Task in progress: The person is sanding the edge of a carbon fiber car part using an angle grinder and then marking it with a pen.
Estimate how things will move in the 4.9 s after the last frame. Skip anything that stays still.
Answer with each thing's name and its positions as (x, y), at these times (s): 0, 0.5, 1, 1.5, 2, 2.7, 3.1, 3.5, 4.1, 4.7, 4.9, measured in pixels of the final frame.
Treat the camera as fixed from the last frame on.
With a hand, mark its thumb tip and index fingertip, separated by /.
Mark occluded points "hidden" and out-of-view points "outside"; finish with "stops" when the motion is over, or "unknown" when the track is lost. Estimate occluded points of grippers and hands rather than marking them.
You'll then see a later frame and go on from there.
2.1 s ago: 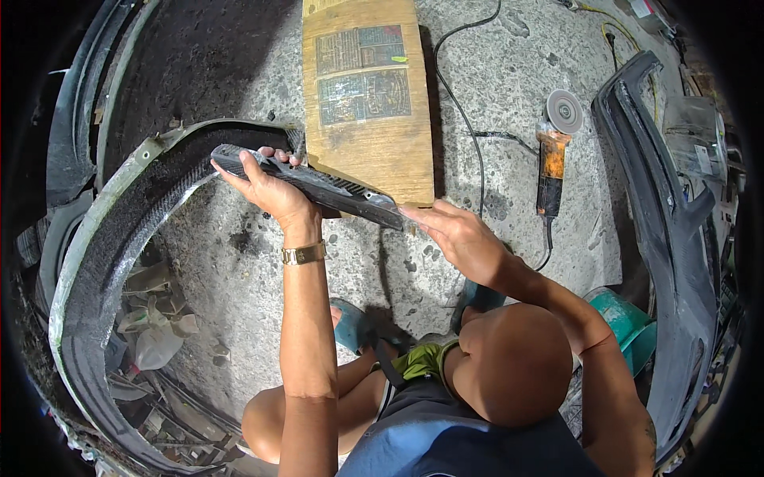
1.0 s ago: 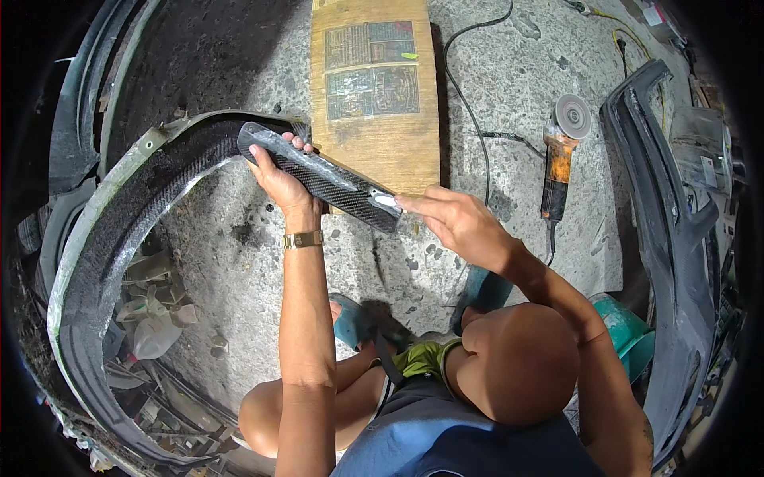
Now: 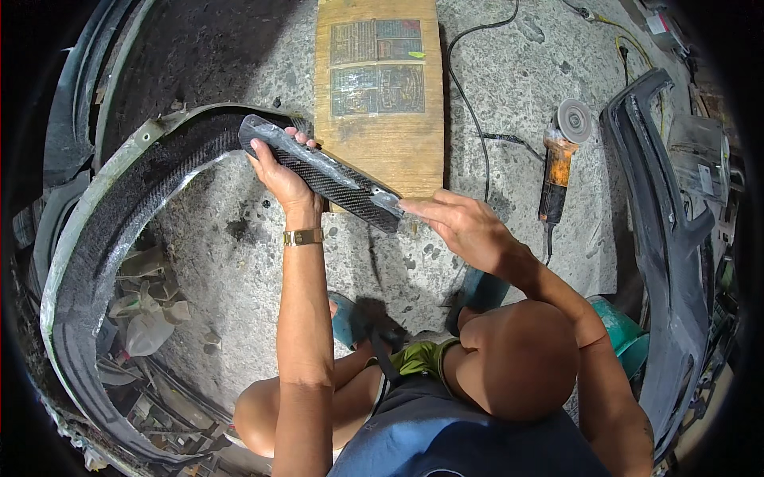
small black carbon fiber trim piece: (322, 173) (321, 175) (323, 174) (323, 174) (322, 172) (327, 173) (345, 168) (343, 167) (344, 168) stops
thin metal blade tool: (395, 205) (392, 207) (411, 207) (393, 205) (426, 215) (451, 252) (419, 202) (410, 187) (426, 194) (408, 147) (413, 154)
left hand: (251, 137)/(266, 128) (251, 137)/(270, 129) (251, 137)/(269, 128) (250, 138)/(266, 128) (249, 136)/(268, 127) (283, 125)/(267, 114) (322, 123)/(281, 93) (276, 120)/(340, 114) (281, 117)/(349, 115) (282, 121)/(340, 115) (281, 121)/(339, 117)
right hand: (429, 217)/(407, 200) (434, 216)/(406, 198) (434, 210)/(411, 185) (424, 216)/(401, 198) (414, 217)/(404, 182) (455, 252)/(462, 251) (431, 204)/(419, 188) (408, 187)/(402, 173) (404, 176)/(382, 167) (366, 160)/(362, 155) (367, 163)/(365, 154)

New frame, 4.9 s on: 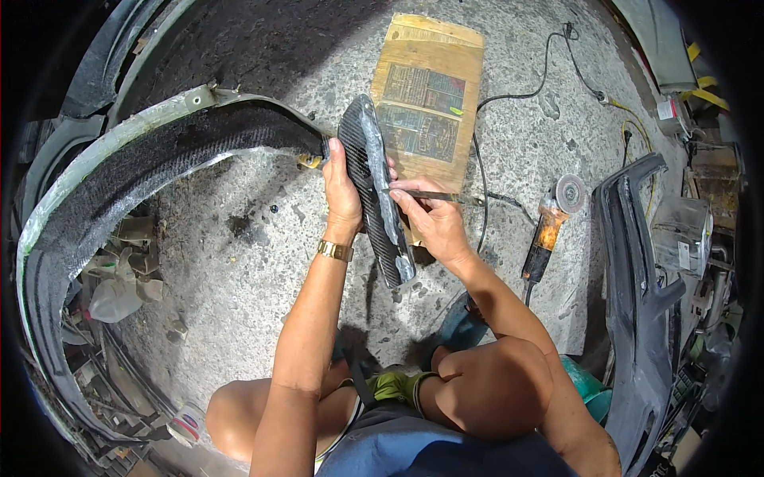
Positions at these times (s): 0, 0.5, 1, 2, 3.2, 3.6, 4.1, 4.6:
small black carbon fiber trim piece: (376, 192) (376, 192) (375, 192) (380, 191) (414, 149) (377, 225) (378, 229) (417, 168)
thin metal blade tool: (434, 196) (427, 200) (423, 195) (428, 171) (512, 172) (536, 209) (518, 177) (498, 184)
left hand: (329, 134)/(377, 147) (327, 135)/(376, 148) (329, 135)/(374, 147) (335, 136)/(362, 155) (414, 167)/(411, 123) (423, 186)/(442, 144) (422, 192)/(444, 149) (405, 194)/(431, 142)
right hand: (394, 194)/(393, 186) (396, 190)/(394, 190) (391, 186)/(393, 183) (393, 161)/(393, 156) (481, 158)/(472, 154) (518, 183)/(513, 172) (505, 170)/(499, 158) (492, 171)/(488, 158)

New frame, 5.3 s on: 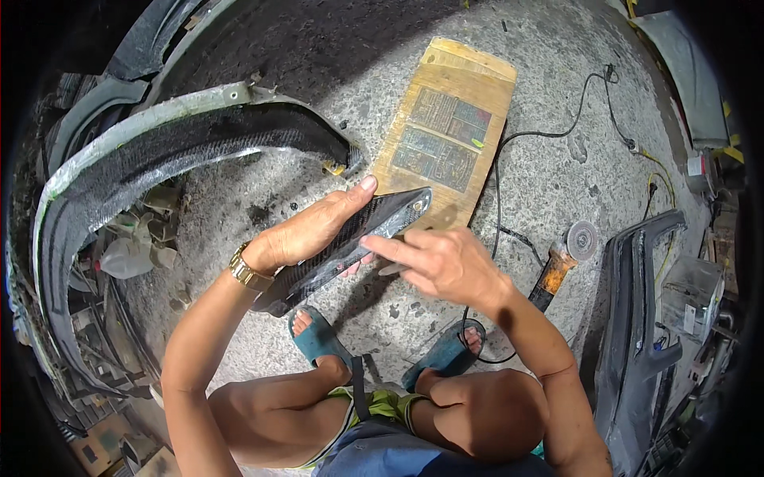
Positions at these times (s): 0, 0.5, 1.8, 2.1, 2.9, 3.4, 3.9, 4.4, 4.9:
small black carbon fiber trim piece: (346, 247) (364, 253) (392, 242) (394, 242) (399, 223) stops
left hand: (370, 171)/(388, 220) (349, 178)/(392, 224) (355, 242)/(391, 209) (356, 242)/(395, 209) (375, 222)/(411, 208) (376, 225)/(413, 210) stops
right hand: (408, 268)/(366, 236) (466, 220)/(459, 219) (425, 255)/(413, 231) (428, 256)/(415, 233) (427, 245)/(418, 221) (430, 245)/(422, 220) (434, 240)/(427, 215) (432, 245)/(425, 223) (437, 240)/(431, 218)

